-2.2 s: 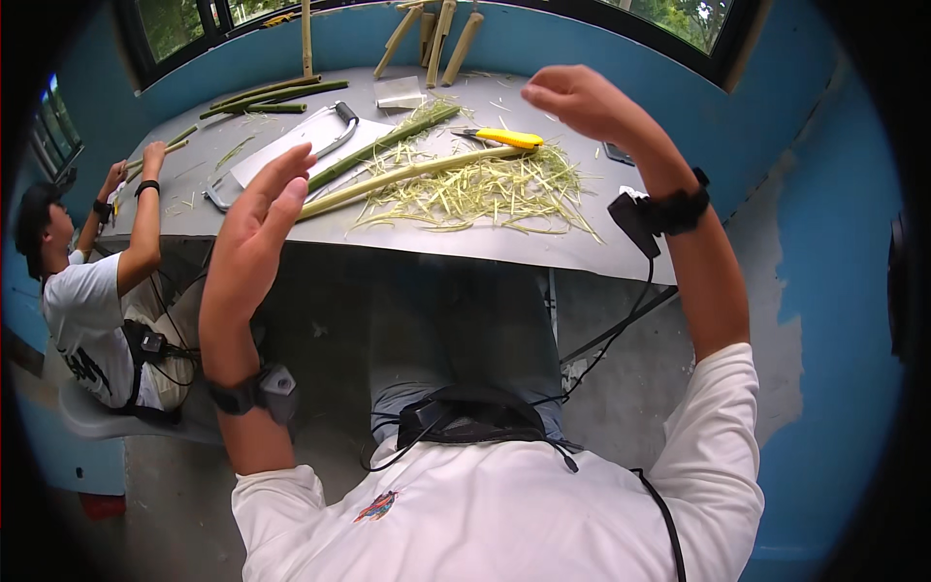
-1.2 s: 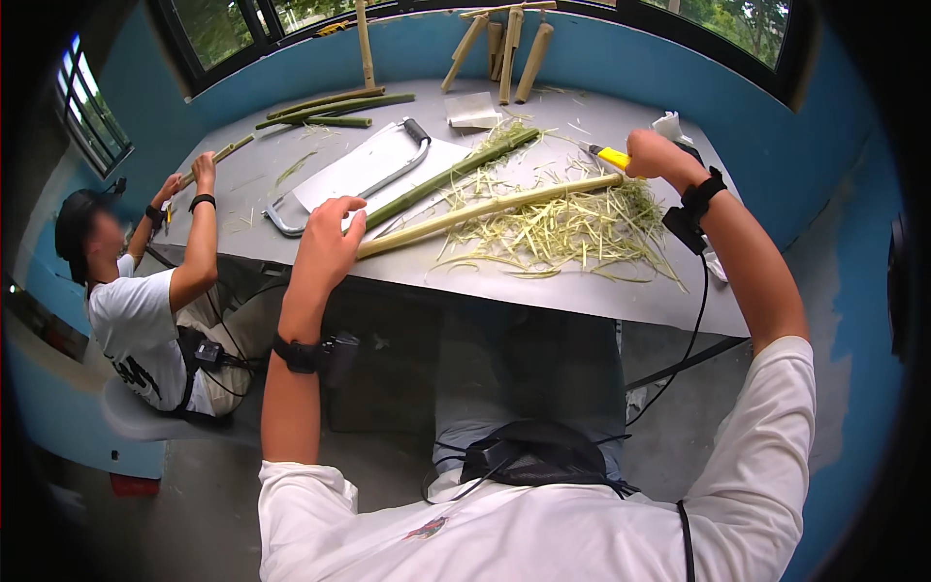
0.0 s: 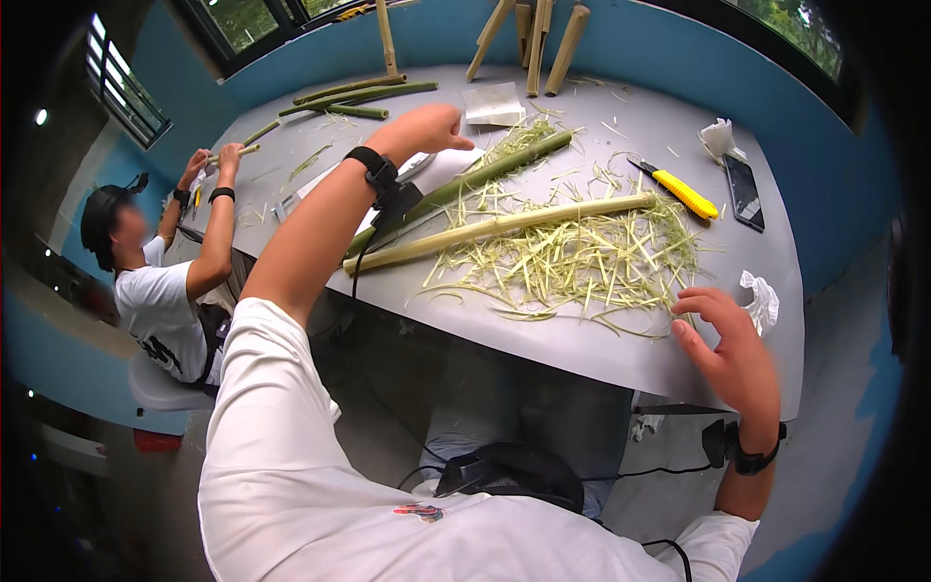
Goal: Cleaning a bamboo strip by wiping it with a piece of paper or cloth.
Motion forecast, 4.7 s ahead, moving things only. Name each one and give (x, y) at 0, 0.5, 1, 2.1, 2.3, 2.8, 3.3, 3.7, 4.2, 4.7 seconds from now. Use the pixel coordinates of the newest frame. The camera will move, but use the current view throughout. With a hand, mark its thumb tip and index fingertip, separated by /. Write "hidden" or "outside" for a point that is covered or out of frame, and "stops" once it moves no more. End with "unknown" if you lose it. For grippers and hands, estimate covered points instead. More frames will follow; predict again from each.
white-backed sandpaper sheet: (493, 105) (495, 100) (463, 67) (466, 167) (421, 186) (378, 187) (383, 198) (487, 231) (519, 216) (521, 204)
long pale peeled bamboo stick: (502, 226) (502, 226) (502, 226) (502, 226) (502, 226) (502, 226) (464, 219) (551, 229) (586, 233) (578, 221)
left hand: (472, 151)/(449, 137) (471, 105)/(472, 106) (451, 85)/(439, 80) (394, 167)/(381, 136) (410, 190)/(424, 151) (377, 190)/(369, 152) (381, 220)/(376, 177) (516, 233)/(492, 216) (542, 196)/(509, 214) (540, 171)/(497, 197)

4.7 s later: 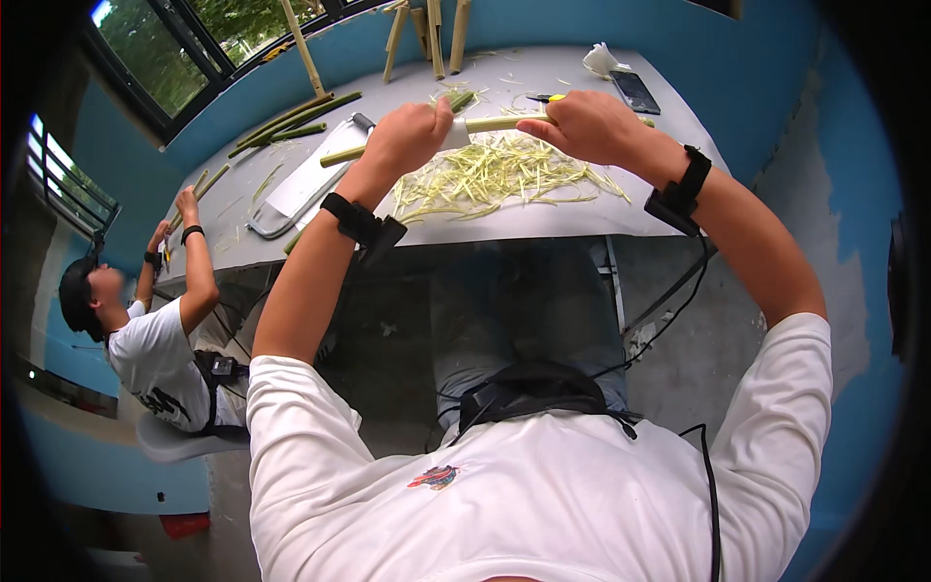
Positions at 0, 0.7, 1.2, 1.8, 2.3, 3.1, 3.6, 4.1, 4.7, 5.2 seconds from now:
white-backed sandpaper sheet: (445, 132) (438, 139) (429, 131) (419, 166) (429, 175) (430, 138) (417, 166) (415, 191) (429, 176) (434, 168)
long pale peeled bamboo stick: (486, 124) (443, 129) (448, 116) (465, 142) (452, 148) (459, 126) (449, 143) (454, 163) (470, 153) (464, 150)
left hand: (450, 103)/(428, 137) (443, 101)/(419, 141) (431, 97)/(409, 133) (427, 128)/(408, 158) (432, 135)/(423, 157) (427, 108)/(409, 143) (420, 133)/(410, 152) (427, 151)/(418, 174) (439, 140)/(428, 168) (435, 136)/(419, 161)
right hand: (521, 129)/(574, 136) (504, 126)/(566, 145) (519, 120)/(573, 129) (502, 148)/(553, 145) (510, 141)/(555, 130) (511, 137)/(565, 142) (505, 144)/(549, 129) (511, 156)/(559, 140) (518, 154)/(561, 142) (507, 156)/(560, 156)

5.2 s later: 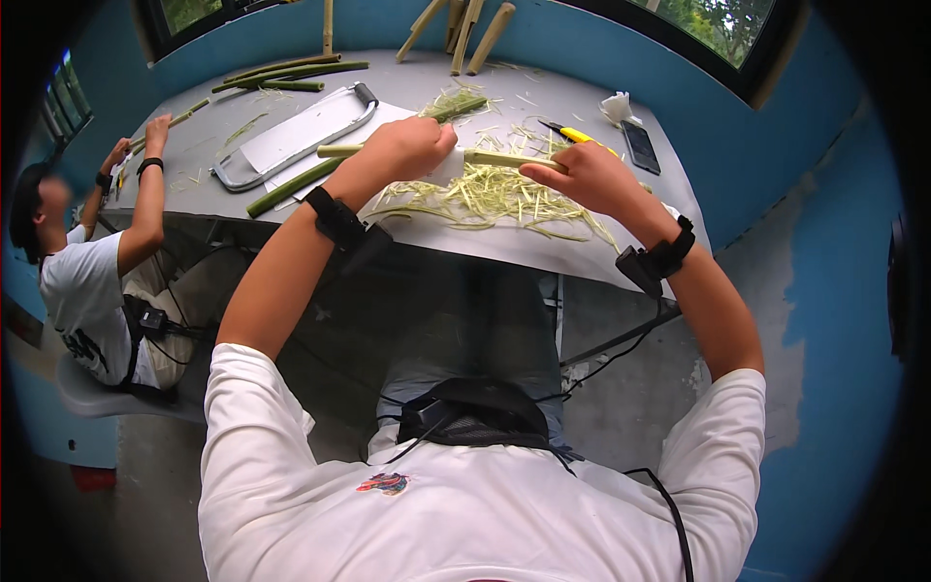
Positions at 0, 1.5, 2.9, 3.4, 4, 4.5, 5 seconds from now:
white-backed sandpaper sheet: (441, 164) (445, 228) (449, 234) (468, 176) (472, 195) (481, 182) (472, 195)
long pale peeled bamboo stick: (486, 157) (478, 223) (473, 227) (497, 199) (510, 211) (513, 197) (506, 199)
left hand: (454, 132)/(425, 152) (442, 202)/(424, 214) (453, 201)/(425, 225) (478, 205)/(458, 182) (479, 210)/(472, 190) (486, 194)/(478, 179) (493, 174)/(451, 183)
right hand: (526, 176)/(574, 192) (516, 244)/(563, 247) (521, 243)/(562, 242) (540, 233)/(577, 232) (538, 231)/(575, 249) (544, 230)/(580, 242) (539, 228)/(577, 238)

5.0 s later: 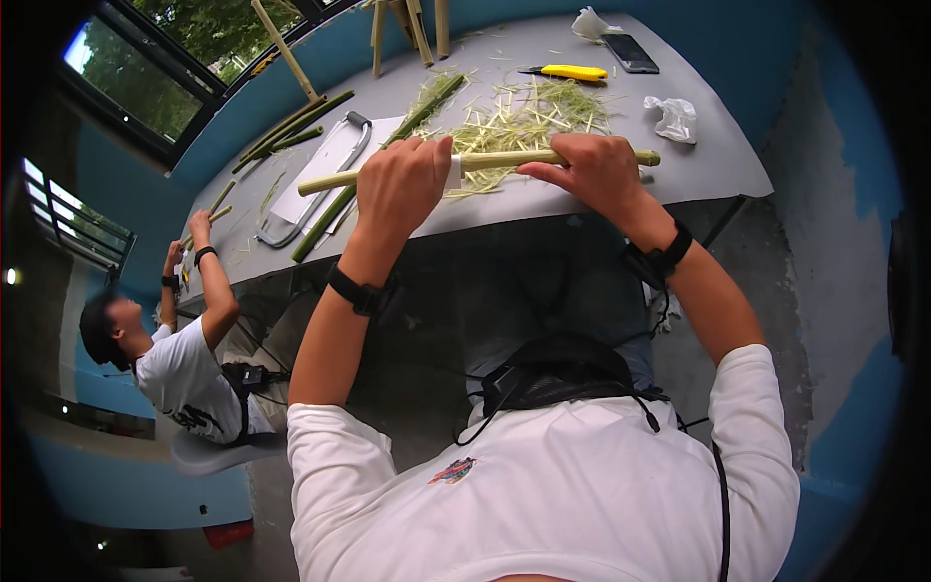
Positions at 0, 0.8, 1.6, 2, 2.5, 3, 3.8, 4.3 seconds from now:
white-backed sandpaper sheet: (448, 172) (436, 170) (434, 162) (433, 155) (433, 168) (442, 176) (432, 190) (449, 177)
long pale peeled bamboo stick: (480, 162) (485, 153) (469, 150) (449, 153) (456, 152) (454, 155) (480, 168) (467, 153)
left hand: (454, 145)/(427, 169) (435, 137)/(414, 164) (422, 134)/(407, 166) (417, 121)/(406, 158) (424, 136)/(415, 166) (425, 143)/(419, 170) (421, 153)/(420, 125) (442, 143)/(432, 162)
right hand: (523, 175)/(571, 168) (524, 162)/(580, 158) (518, 154)/(586, 163) (506, 158)/(570, 175) (501, 157)/(558, 143) (503, 157)/(556, 141) (516, 171)/(572, 160) (511, 160)/(570, 147)

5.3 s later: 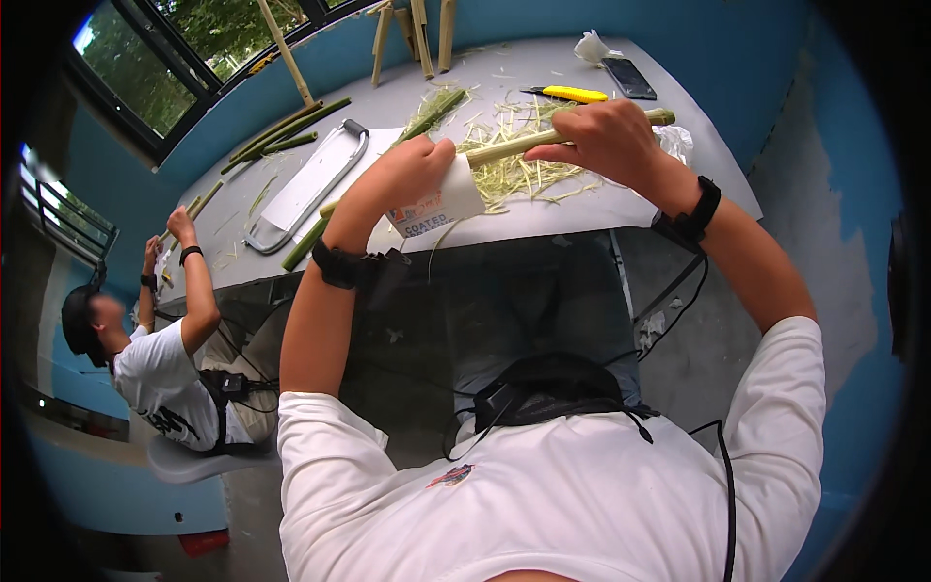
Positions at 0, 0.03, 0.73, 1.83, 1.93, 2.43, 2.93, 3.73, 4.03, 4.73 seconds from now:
white-backed sandpaper sheet: (436, 201) (438, 201) (429, 208) (414, 179) (409, 198) (418, 162) (404, 189) (417, 206) (437, 161) (385, 169)
long pale peeled bamboo stick: (492, 153) (493, 152) (485, 155) (481, 145) (480, 148) (470, 155) (485, 143) (485, 155) (462, 152) (434, 151)
left hand: (450, 145)/(434, 176) (449, 147)/(434, 179) (429, 153)/(413, 185) (413, 141)/(399, 166) (419, 142)/(404, 163) (422, 121)/(400, 156) (424, 138)/(413, 160) (442, 143)/(434, 178) (432, 130)/(414, 163) (373, 136)/(360, 166)
right hand: (534, 165)/(580, 142) (534, 167)/(579, 142) (535, 162)/(591, 143) (519, 156)/(569, 133) (522, 157)/(571, 133) (521, 151)/(585, 191) (508, 154)/(563, 137) (506, 168)/(562, 148) (505, 150)/(569, 170) (486, 147)/(555, 153)

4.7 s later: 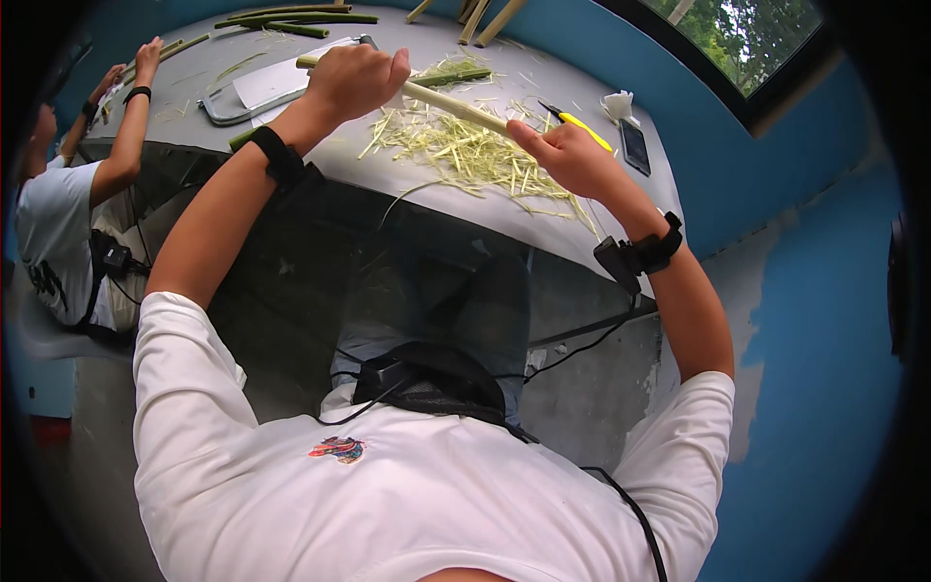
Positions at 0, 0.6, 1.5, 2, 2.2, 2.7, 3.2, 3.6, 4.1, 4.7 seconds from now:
white-backed sandpaper sheet: (394, 97) (332, 135) (271, 312) (268, 308) (267, 309) (263, 304) (260, 341) (270, 313) (270, 320) (258, 350)
long pale peeled bamboo stick: (457, 108) (427, 121) (331, 292) (317, 287) (316, 294) (315, 298) (328, 297) (318, 306) (317, 296) (327, 302)
left hand: (406, 60)/(371, 81) (360, 87)/(331, 114) (266, 272)/(253, 299) (263, 273)/(254, 297) (259, 279)/(253, 303) (260, 281)/(254, 295) (266, 310)/(261, 320) (259, 291)/(253, 312) (260, 294)/(254, 313) (270, 328)/(271, 347)
right hand: (510, 132)/(563, 173) (471, 144)/(525, 159) (358, 306)/(400, 303) (349, 298)/(377, 286) (342, 302)/(379, 298) (344, 293)/(382, 311) (350, 304)/(372, 292) (353, 305)/(388, 319) (345, 301)/(371, 296) (351, 304)/(375, 286)

